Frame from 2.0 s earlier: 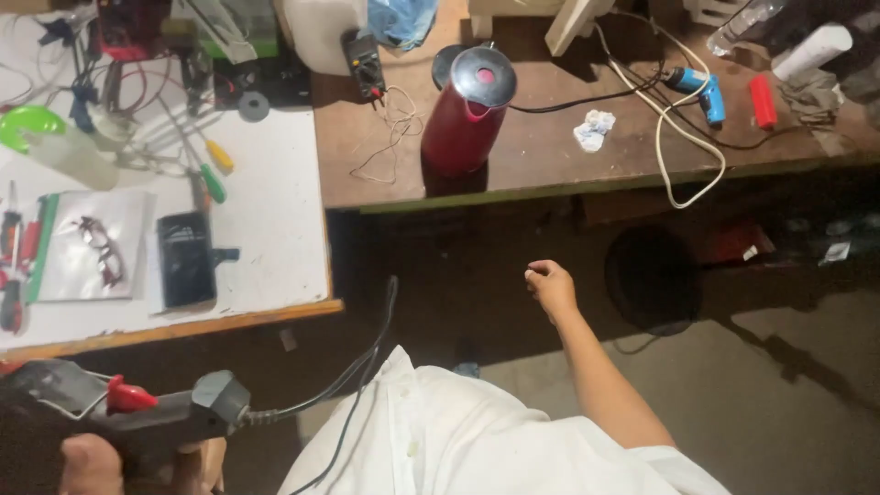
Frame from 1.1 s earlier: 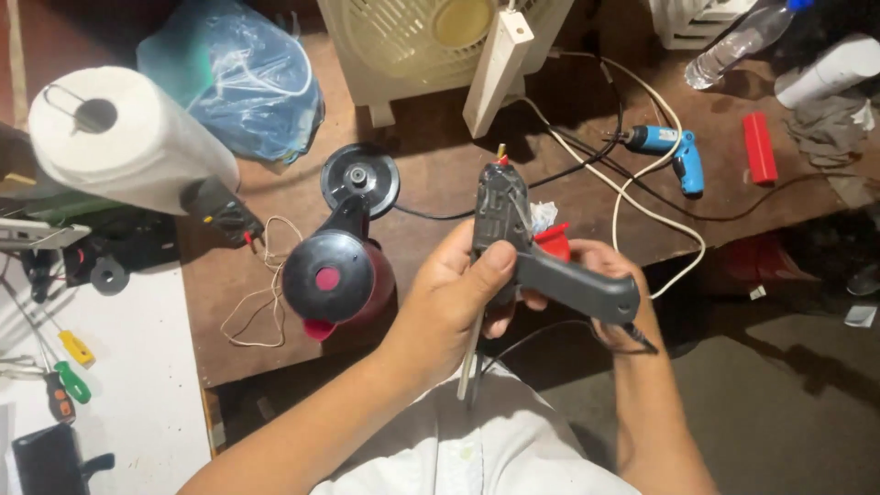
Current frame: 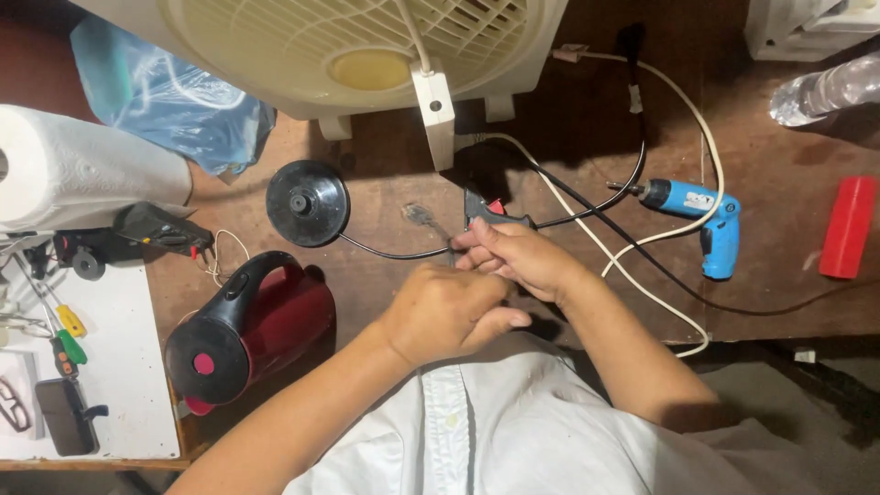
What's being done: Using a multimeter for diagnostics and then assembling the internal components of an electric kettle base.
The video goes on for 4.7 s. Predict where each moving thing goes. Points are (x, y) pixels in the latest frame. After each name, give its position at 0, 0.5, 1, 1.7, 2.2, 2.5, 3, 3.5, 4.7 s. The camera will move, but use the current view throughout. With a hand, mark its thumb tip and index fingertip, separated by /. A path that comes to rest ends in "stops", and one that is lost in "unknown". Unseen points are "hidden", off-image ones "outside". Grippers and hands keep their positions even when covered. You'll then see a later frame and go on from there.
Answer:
dark red electric kettle: (254, 334) (254, 334) (254, 334) (254, 334) (254, 334) (254, 334) (254, 334) (254, 334) (231, 356)
white power strip: (436, 117) (436, 117) (415, 128) (423, 122) (427, 120) (427, 121) (427, 119) (405, 166) hidden
left hand: (520, 316)/(500, 302) (479, 165)/(383, 114) (437, 152)/(422, 147) (440, 147)/(429, 139) (440, 145)/(427, 140) (438, 148)/(423, 147) (439, 162)/(420, 125) (167, 401)/(130, 372) (139, 385)/(162, 330)
right hand: (479, 216)/(455, 241) (513, 164)/(508, 148) (485, 135)/(483, 129) (479, 141)/(479, 138) (484, 127)/(488, 167) (473, 126)/(479, 165) (474, 120)/(486, 162) (503, 292)/(490, 281) (282, 366)/(294, 335)

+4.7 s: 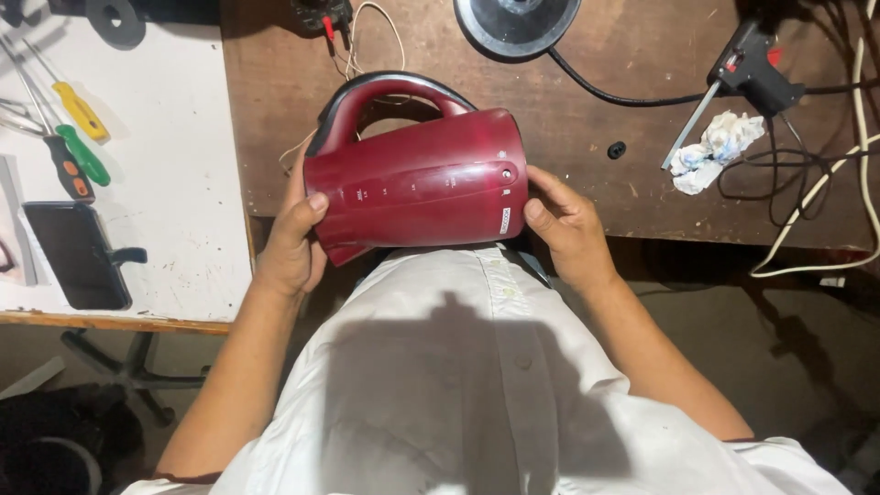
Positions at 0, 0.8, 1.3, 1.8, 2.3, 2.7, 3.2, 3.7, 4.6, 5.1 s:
dark red electric kettle: (417, 182) (422, 174) (424, 184) (425, 181) (424, 185) (483, 167) (526, 180) (552, 184) (554, 181) (559, 178)
left hand: (336, 194)/(319, 125) (376, 159)/(323, 119) (369, 164)/(319, 134) (362, 173)/(324, 147) (364, 179)/(322, 156) (424, 231)/(376, 184) (480, 178)/(486, 149) (576, 157)/(578, 97) (595, 144)/(570, 97) (598, 167)/(581, 100)
right hand: (524, 200)/(523, 163) (531, 149)/(520, 102) (527, 165)/(518, 106) (529, 150)/(518, 99) (524, 147)/(515, 98) (597, 42)/(557, 96) (611, 72)/(566, 100) (627, 68)/(586, 102) (600, 96)/(588, 99) (612, 95)/(598, 103)

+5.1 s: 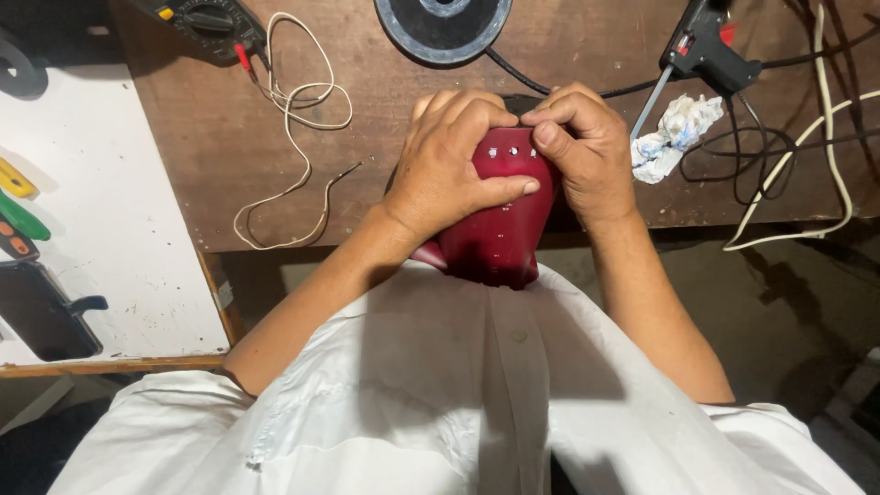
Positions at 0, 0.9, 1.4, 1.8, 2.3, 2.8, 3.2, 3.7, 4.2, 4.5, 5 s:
dark red electric kettle: (495, 206) (494, 190) (493, 190) (510, 191) (523, 184) (521, 178) (527, 165) (530, 170) (524, 174) stops
small round black knob: (568, 147) (568, 147) (568, 147) (568, 147) (568, 147) (568, 147) (568, 147) (577, 139) (572, 114) (562, 117) (549, 122)
left hand: (534, 192)/(507, 126) (498, 163)/(453, 93) (487, 118)/(484, 88) (501, 100)/(507, 100) (496, 88)/(486, 109) (503, 83)/(502, 101) (498, 83)/(502, 100) (506, 79)/(505, 98) (504, 80)/(507, 97) stops
right hand: (534, 124)/(525, 127) (580, 200)/(579, 171) (535, 231)/(521, 196) (546, 216)/(530, 175) (509, 151)/(508, 86) (515, 147)/(514, 84) (645, 109)/(652, 81) (580, 144)/(580, 128) (577, 127)/(567, 98) (563, 134)/(559, 95) (545, 145)/(547, 100)

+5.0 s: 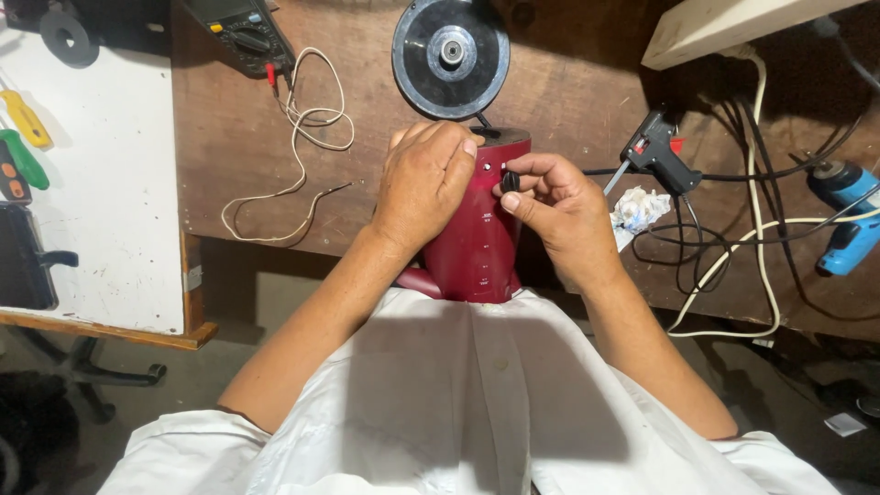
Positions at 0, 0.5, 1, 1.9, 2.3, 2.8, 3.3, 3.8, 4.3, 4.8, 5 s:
small round black knob: (510, 182) (506, 184) (498, 172) (488, 168) (489, 169) (491, 168) (512, 170) (523, 173) (520, 168) (516, 169) (509, 169)
left hand: (470, 143)/(475, 152) (470, 144)/(474, 152) (471, 143)/(475, 151) (480, 160)/(478, 144) (479, 161)/(477, 143) (478, 160)/(477, 144) (472, 151)/(479, 147) (492, 151)/(485, 158) (492, 149)/(478, 157) (488, 149)/(473, 158) (485, 149)/(471, 158)
right hand: (501, 198)/(510, 163) (497, 199)/(508, 168) (490, 183)/(501, 154) (480, 180)/(491, 147) (481, 181)/(491, 147) (481, 184)/(497, 144) (509, 176)/(515, 156) (522, 181)/(531, 158) (518, 177)/(527, 156) (514, 177)/(521, 154) (507, 179)/(517, 157)

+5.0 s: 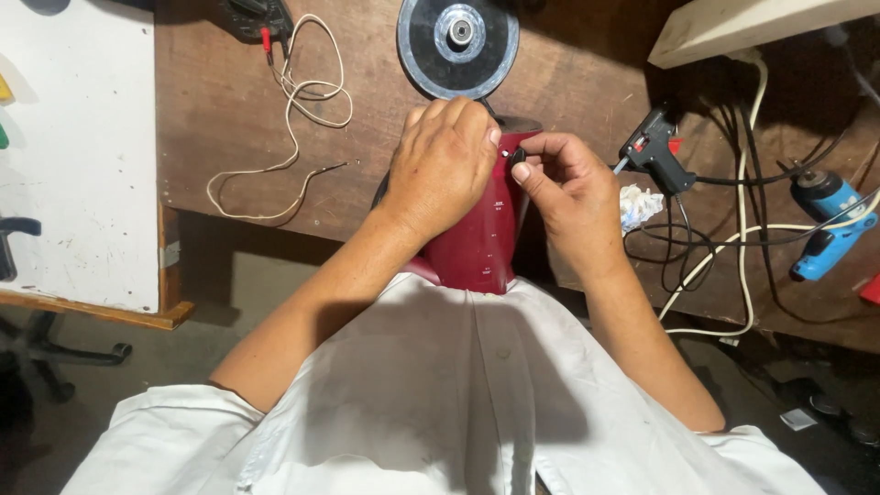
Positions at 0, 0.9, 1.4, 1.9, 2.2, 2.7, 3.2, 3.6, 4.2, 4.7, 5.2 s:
small round black knob: (517, 157) (520, 157) (519, 162) (515, 153) (524, 153) (524, 151) (516, 153) (506, 144) (500, 150) (503, 151) (512, 151)
right hand: (514, 167)/(525, 145) (523, 170)/(515, 162) (522, 165)/(528, 160) (522, 155)/(525, 145) (525, 156)/(533, 141) (524, 155)/(531, 140) (524, 152)/(524, 144) (517, 153)/(512, 157) (513, 163)/(525, 119) (508, 158)/(508, 146) (518, 157)/(523, 149)

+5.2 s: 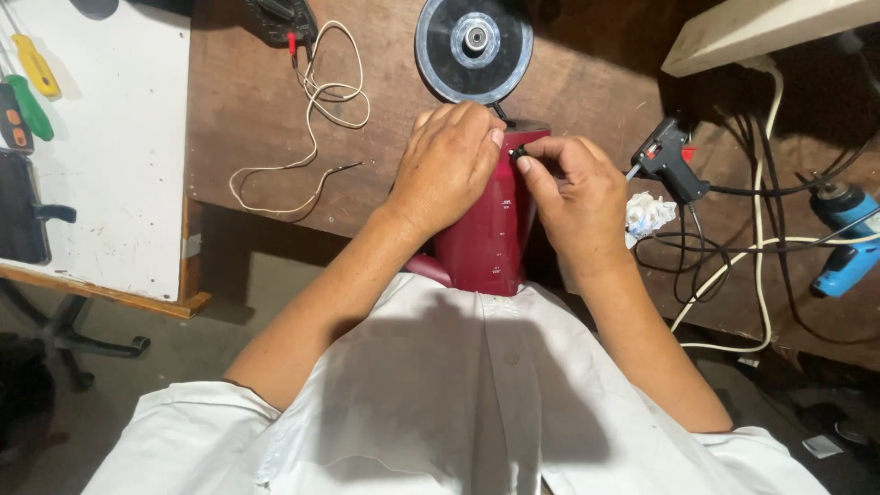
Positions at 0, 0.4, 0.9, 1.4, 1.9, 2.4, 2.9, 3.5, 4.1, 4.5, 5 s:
dark red electric kettle: (485, 214) (484, 217) (483, 215) (482, 214) (481, 213) (482, 214) (482, 213) (481, 213) (486, 210) (483, 205) (485, 194)
small round black knob: (517, 153) (512, 154) (509, 152) (509, 150) (505, 150) (510, 151) (509, 149) (506, 151) (509, 150) (495, 142) (493, 138)
left hand: (499, 135)/(494, 138) (499, 136)/(493, 139) (497, 136)/(492, 140) (497, 134)/(493, 139) (492, 134)/(492, 137) (493, 131)/(490, 138) (494, 130)/(489, 139) (494, 132)/(490, 137) (490, 133)/(493, 133) (475, 137)/(484, 121) (469, 97)/(489, 114)
right hand: (523, 158)/(528, 151) (511, 168)/(518, 145) (513, 160)/(510, 140) (510, 160)/(516, 142) (512, 159)/(512, 141) (517, 166)/(525, 132) (503, 163)/(524, 142) (503, 159)/(504, 145) (511, 159)/(519, 120) (504, 156)/(511, 116) (493, 163)/(527, 108)

